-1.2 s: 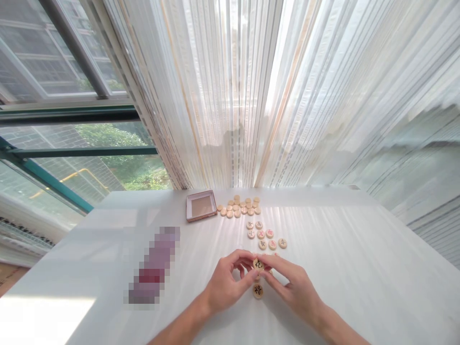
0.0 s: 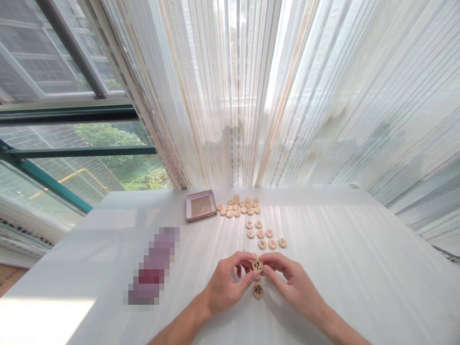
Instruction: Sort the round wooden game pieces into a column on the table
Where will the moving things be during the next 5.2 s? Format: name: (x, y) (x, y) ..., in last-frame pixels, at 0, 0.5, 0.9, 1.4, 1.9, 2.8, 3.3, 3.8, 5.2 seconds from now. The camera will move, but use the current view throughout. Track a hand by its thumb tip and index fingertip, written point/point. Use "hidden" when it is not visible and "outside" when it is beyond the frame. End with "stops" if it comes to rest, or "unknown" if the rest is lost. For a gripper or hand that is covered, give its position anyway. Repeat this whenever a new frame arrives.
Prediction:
round wooden piece with black character: (257, 265) (260, 270) (260, 273) (249, 255) (257, 270) (255, 279) (256, 268) stops
left hand: (257, 274)/(258, 260) (260, 279)/(262, 268) (258, 282)/(263, 269) (251, 262)/(248, 251) (259, 280)/(258, 266) (258, 272)/(254, 274) (258, 278)/(257, 264) (258, 275)/(259, 261) (255, 273)/(258, 261)
right hand: (263, 266)/(256, 261) (260, 270)/(261, 272) (263, 266)/(261, 273) (280, 254)/(272, 250) (266, 274)/(261, 272) (261, 283)/(253, 276) (264, 273)/(257, 267) (265, 269)/(259, 265) (263, 273)/(257, 267)

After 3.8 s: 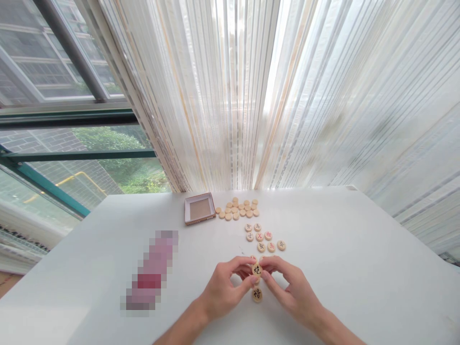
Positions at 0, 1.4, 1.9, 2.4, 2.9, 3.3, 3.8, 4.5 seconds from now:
round wooden piece with black character: (257, 270) (255, 273) (252, 277) (256, 277) (257, 273) (257, 273) (260, 277) (258, 280)
left hand: (258, 279)/(259, 264) (254, 277)/(257, 265) (257, 283)/(255, 276) (252, 275)/(259, 270) (255, 282)/(257, 267) (255, 281)/(258, 267) (257, 288)/(262, 274) (257, 289)/(261, 275)
right hand: (264, 272)/(258, 268) (262, 277)/(257, 271) (259, 285)/(254, 280) (262, 282)/(257, 276) (266, 275)/(259, 272) (265, 278)/(259, 273) (262, 281)/(262, 280) (261, 276)/(261, 282)

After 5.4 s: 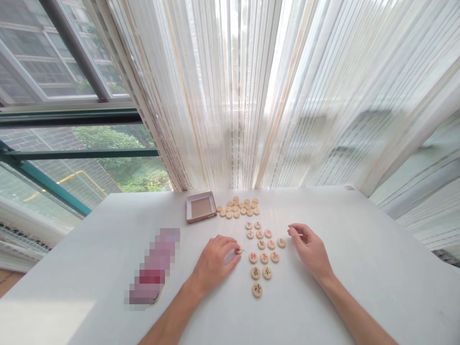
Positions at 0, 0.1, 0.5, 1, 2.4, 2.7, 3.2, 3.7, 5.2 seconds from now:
round wooden piece with black character: (239, 250) (240, 249) (245, 246) (251, 246) stops
round wooden piece with red character: (255, 200) (255, 200) (255, 200) (255, 200) (255, 200) (255, 201) (273, 212) (254, 242) (246, 260)
left hand: (237, 254)/(240, 250) (238, 254)/(241, 252) (242, 250)/(250, 248) (246, 250)/(253, 247) (228, 243)/(235, 242) (229, 244)/(235, 244) (230, 244)/(235, 244) (242, 256)/(245, 246) (250, 256)/(243, 256)
right hand: (291, 228)/(289, 229) (290, 229)/(288, 230) (288, 230)/(286, 231) (288, 230)/(285, 231) (269, 211)/(258, 205) (265, 210)/(251, 202) (274, 213)/(273, 214) (259, 243)/(254, 240) (276, 253)/(271, 248)

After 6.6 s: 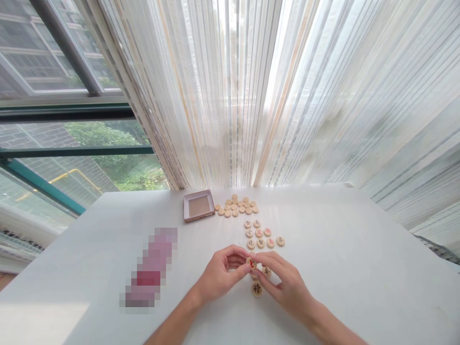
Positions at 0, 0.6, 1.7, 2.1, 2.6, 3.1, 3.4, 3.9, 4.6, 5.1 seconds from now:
round wooden piece with red character: (252, 263) (248, 253) (256, 270) (254, 264) (251, 261) (250, 266) (252, 264) (252, 260) (255, 265) (257, 269)
left hand: (252, 265)/(251, 259) (247, 258)/(247, 249) (255, 277)/(261, 263) (253, 271)/(258, 257) (252, 265)/(256, 257) (255, 263)/(250, 263) (251, 257)/(252, 261) (253, 263)/(254, 256) (256, 271)/(258, 259) (257, 278)/(260, 264)
right hand: (259, 270)/(250, 258) (261, 267)/(254, 259) (259, 265)/(257, 270) (261, 266)/(254, 261) (259, 268)/(253, 261) (257, 271)/(250, 266) (258, 269)/(250, 264) (259, 266)/(252, 259) (263, 263)/(255, 262) (259, 269)/(258, 269)

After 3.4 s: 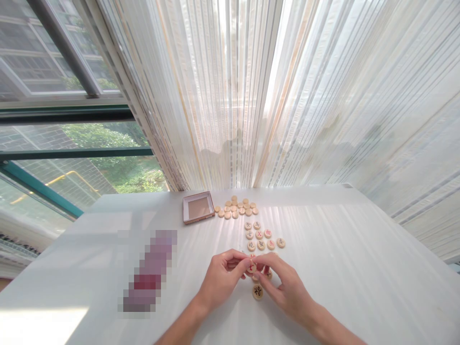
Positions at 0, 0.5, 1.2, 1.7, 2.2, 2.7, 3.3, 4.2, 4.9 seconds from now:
left hand: (252, 259)/(253, 264) (254, 266)/(255, 258) (257, 274)/(259, 261) (258, 280)/(261, 266) (258, 280)/(261, 266) (252, 268)/(256, 260) (252, 265)/(253, 268) (256, 281)/(259, 266) (254, 279)/(260, 267)
right hand: (259, 272)/(251, 266) (260, 269)/(253, 261) (264, 265)/(256, 265) (260, 271)/(259, 272) (264, 266)/(259, 270) (262, 272)/(255, 262) (257, 277)/(251, 273) (259, 271)/(257, 270) (259, 266)/(255, 269)

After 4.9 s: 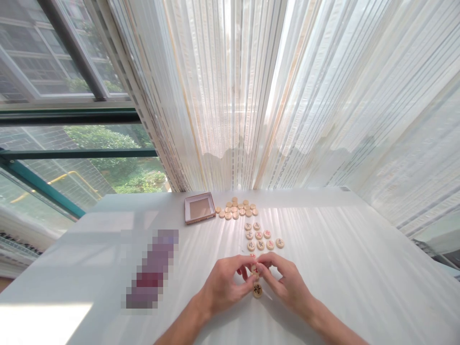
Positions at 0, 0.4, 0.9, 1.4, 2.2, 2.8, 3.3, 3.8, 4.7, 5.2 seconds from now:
round wooden piece with red character: (255, 269) (242, 254) (233, 245) (236, 224) (244, 220) stops
left hand: (254, 277)/(259, 266) (243, 260)/(243, 250) (233, 248)/(236, 243) (238, 227)/(241, 228) (236, 227)/(246, 220) (236, 228)/(248, 220) (237, 229)/(250, 220) (236, 228)/(246, 218) (234, 224)/(241, 216) (235, 224)/(242, 212)
right hand: (259, 264)/(255, 268) (264, 262)/(257, 260) (272, 253)/(265, 253) (282, 236)/(277, 237) (285, 229)/(280, 230) (264, 216)/(250, 214) (265, 215)/(249, 211) (265, 214)/(252, 210) (258, 213)/(250, 211) (257, 212)/(250, 210)

